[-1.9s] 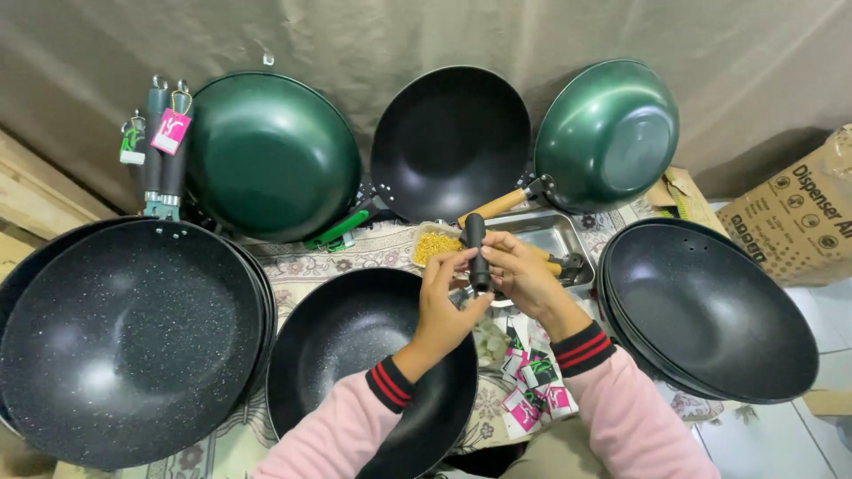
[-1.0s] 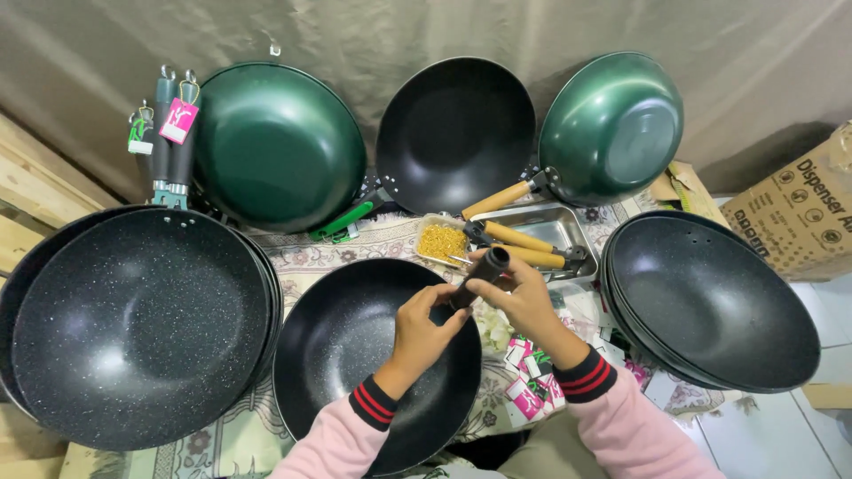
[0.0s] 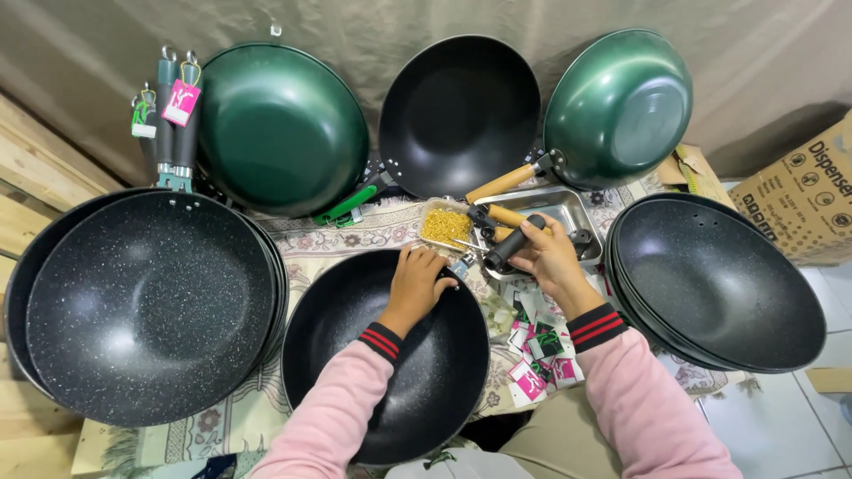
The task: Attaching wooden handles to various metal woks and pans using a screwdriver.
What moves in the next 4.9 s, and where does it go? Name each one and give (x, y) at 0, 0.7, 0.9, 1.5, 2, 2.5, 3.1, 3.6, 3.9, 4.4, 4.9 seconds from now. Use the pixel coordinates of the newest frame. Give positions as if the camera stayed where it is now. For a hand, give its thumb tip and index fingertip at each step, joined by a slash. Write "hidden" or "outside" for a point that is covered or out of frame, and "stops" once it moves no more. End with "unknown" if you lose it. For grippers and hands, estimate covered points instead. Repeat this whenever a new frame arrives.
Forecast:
black speckled wok: (385, 355) (383, 379) (383, 380) (382, 380) (381, 381) (382, 381) (372, 381) stops
black tubular handle grip: (514, 241) (509, 243) (512, 244) (506, 251) (507, 251) (500, 256) (481, 249) (482, 240) (482, 239) (475, 247) (475, 247)
screwdriver with red and white striped handle: hidden hidden hidden hidden hidden hidden hidden (505, 255) (517, 243) (540, 227) (545, 213)
left hand: (456, 282)/(447, 265) (485, 297)/(469, 284) (484, 296)/(470, 288) (482, 295)/(469, 284) (480, 292)/(466, 283) (480, 291)/(465, 281) (470, 276)/(450, 271) (483, 273)/(485, 262) (499, 268)/(500, 267) (507, 270)/(506, 269) (510, 276)/(507, 267)
right hand: (521, 219)/(532, 213) (518, 225)/(535, 218) (519, 227)/(536, 218) (509, 234)/(526, 219) (508, 234)/(531, 221) (501, 245)/(516, 227) (493, 250)/(498, 223) (510, 268)/(520, 251) (528, 254)/(534, 237) (546, 239)/(550, 227) (535, 256)/(533, 253)

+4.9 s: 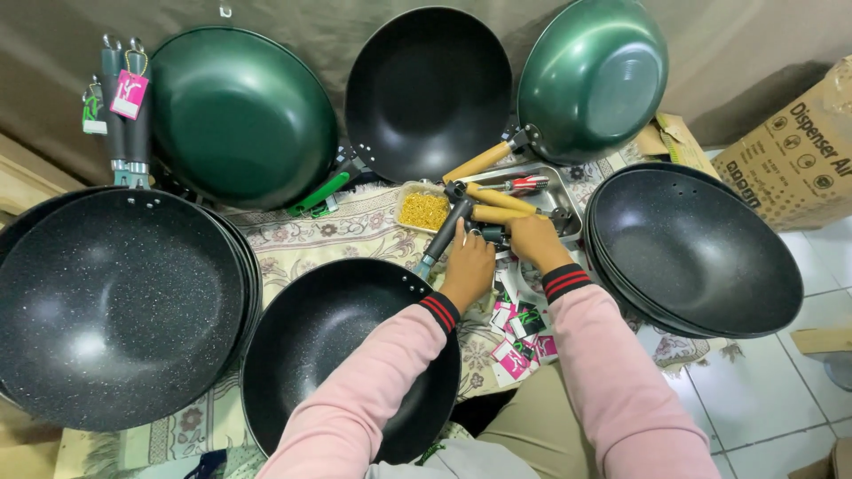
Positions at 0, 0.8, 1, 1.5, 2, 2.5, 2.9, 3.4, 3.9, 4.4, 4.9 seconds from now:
black speckled wok: (350, 365) (350, 365) (350, 365) (350, 365) (350, 365) (350, 365) (353, 373) (337, 411) (334, 416) stops
black tubular handle grip: (447, 230) (447, 230) (447, 230) (447, 230) (447, 230) (447, 230) (449, 232) (446, 272) (445, 277) stops
green handle end cap with long ring bolt: (493, 234) (493, 234) (492, 233) (477, 207) (410, 238) (444, 258) (516, 221) (542, 217) (528, 221) (468, 244) (465, 245)
left hand: (489, 256)/(486, 247) (495, 269)/(490, 249) (493, 271)/(492, 249) (486, 261)/(488, 254) (427, 247)/(438, 253) (462, 269)/(461, 288) (453, 267)/(429, 249) (439, 303)/(421, 301) (439, 309)/(417, 309) stops
right hand: (515, 234)/(513, 232) (523, 226)/(524, 231) (524, 213)/(524, 216) (511, 228)/(517, 225) (442, 273)/(450, 273) (456, 219)/(440, 233) (540, 186)/(522, 189) (574, 188)/(558, 188) (557, 184)/(542, 186) (476, 208)/(464, 208) (475, 220)/(476, 218)

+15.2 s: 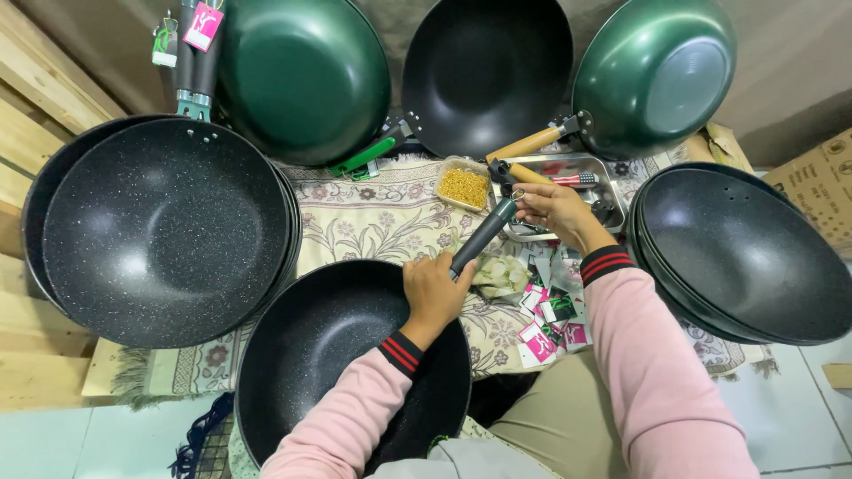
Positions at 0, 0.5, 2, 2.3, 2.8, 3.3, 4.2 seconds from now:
left hand: (476, 263)/(452, 272) (475, 263)/(452, 272) (476, 259)/(454, 267) (476, 258)/(452, 265) (475, 260)/(451, 268) (481, 253)/(457, 252) (480, 252)/(456, 256)

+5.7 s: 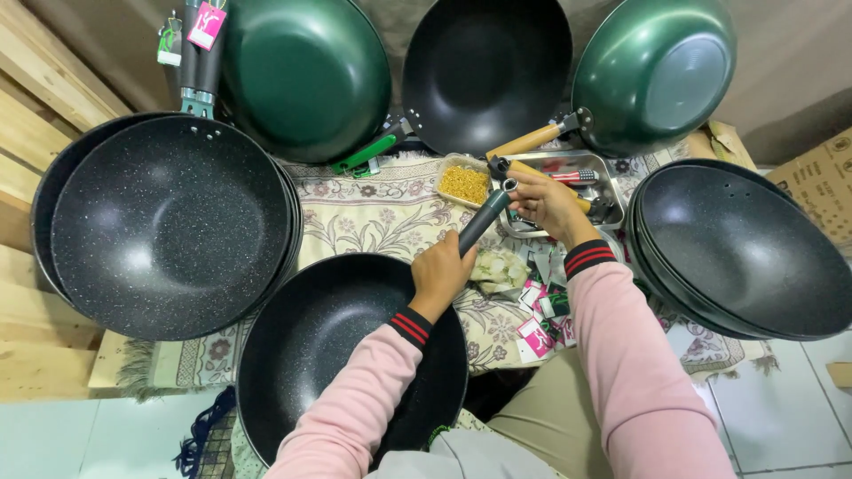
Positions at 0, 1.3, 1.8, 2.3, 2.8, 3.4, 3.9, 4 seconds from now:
right hand: (517, 189)/(511, 172) (515, 189)/(508, 172) (501, 181)/(506, 178) (520, 175)/(509, 171) (516, 169)/(506, 174) (496, 190)/(517, 184) (514, 182)/(494, 167) (520, 182)/(496, 167)

